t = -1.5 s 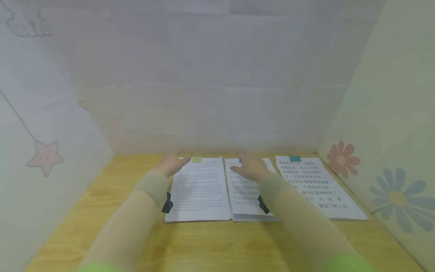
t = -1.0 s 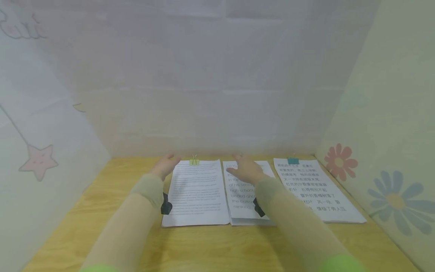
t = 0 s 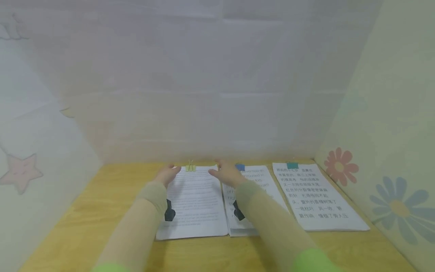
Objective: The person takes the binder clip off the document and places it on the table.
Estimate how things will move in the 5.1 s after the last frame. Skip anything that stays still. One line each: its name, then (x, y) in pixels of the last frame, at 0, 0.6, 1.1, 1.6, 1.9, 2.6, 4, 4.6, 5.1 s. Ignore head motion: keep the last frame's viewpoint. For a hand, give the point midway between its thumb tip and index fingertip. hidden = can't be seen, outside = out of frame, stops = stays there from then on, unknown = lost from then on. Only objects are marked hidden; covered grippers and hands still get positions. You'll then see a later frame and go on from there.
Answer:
small-print paper stack: (192, 199) (192, 199) (195, 199) (194, 206) (194, 207) (186, 216) (198, 239) (199, 241) (200, 243)
yellow binder clip: (190, 168) (190, 168) (193, 168) (189, 170) (189, 171) (184, 170) (198, 188) (199, 190) (197, 192)
left hand: (181, 167) (177, 165) (176, 166) (175, 170) (177, 169) (172, 173) (183, 191) (184, 194) (185, 190)

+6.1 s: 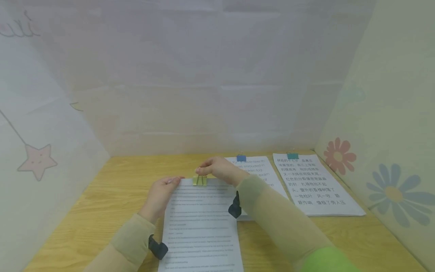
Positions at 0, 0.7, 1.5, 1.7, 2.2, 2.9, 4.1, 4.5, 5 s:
small-print paper stack: (200, 227) (186, 225) (161, 216) (154, 213) (148, 203) (142, 199) stops
yellow binder clip: (199, 181) (207, 174) (204, 175) (201, 179) (191, 189) (182, 200) (178, 201) stops
left hand: (186, 179) (167, 179) (144, 171) (140, 169) (137, 159) (130, 159) (127, 153) (138, 146) (171, 149)
right hand: (200, 172) (209, 166) (206, 169) (203, 173) (190, 185) (182, 194) (178, 194) (179, 195) (184, 189)

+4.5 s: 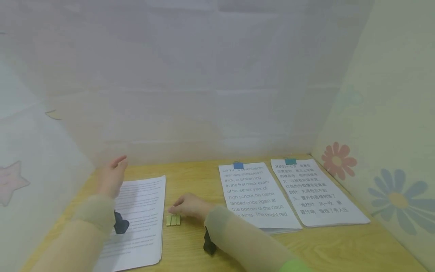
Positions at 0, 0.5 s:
left hand: (127, 157) (165, 160)

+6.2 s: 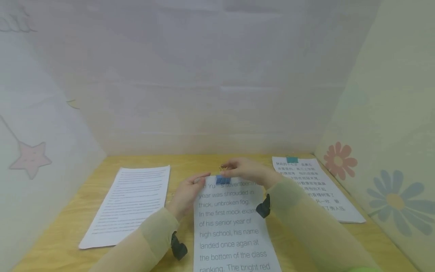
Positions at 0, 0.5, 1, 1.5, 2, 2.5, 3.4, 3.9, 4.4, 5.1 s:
large-print English paper stack: (230, 227) (228, 230) (227, 230) (226, 230) (227, 230) (226, 230) (225, 222) (221, 210) (218, 202) (217, 204)
blue binder clip: (223, 180) (220, 183) (221, 182) (221, 182) (224, 175) (232, 170) (247, 167) (253, 170) (253, 175) (249, 184)
left hand: (212, 177) (209, 181) (210, 181) (210, 181) (209, 181) (208, 182) (207, 173) (205, 162) (201, 160) (201, 163)
right hand: (225, 172) (220, 174) (221, 173) (221, 172) (226, 165) (234, 159) (253, 157) (258, 161) (257, 167) (251, 176)

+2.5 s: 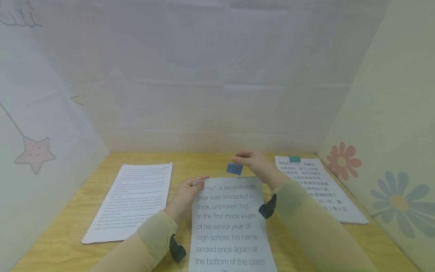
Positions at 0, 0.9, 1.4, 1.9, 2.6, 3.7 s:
large-print English paper stack: (228, 228) (227, 220) (223, 208) (220, 200) (218, 202) (219, 204)
blue binder clip: (235, 168) (250, 166) (256, 169) (255, 174) (251, 183) hidden
left hand: (211, 180) (210, 172) (208, 160) (204, 158) (203, 161) unknown
right hand: (237, 158) (256, 156) (261, 160) (260, 166) (254, 175) unknown

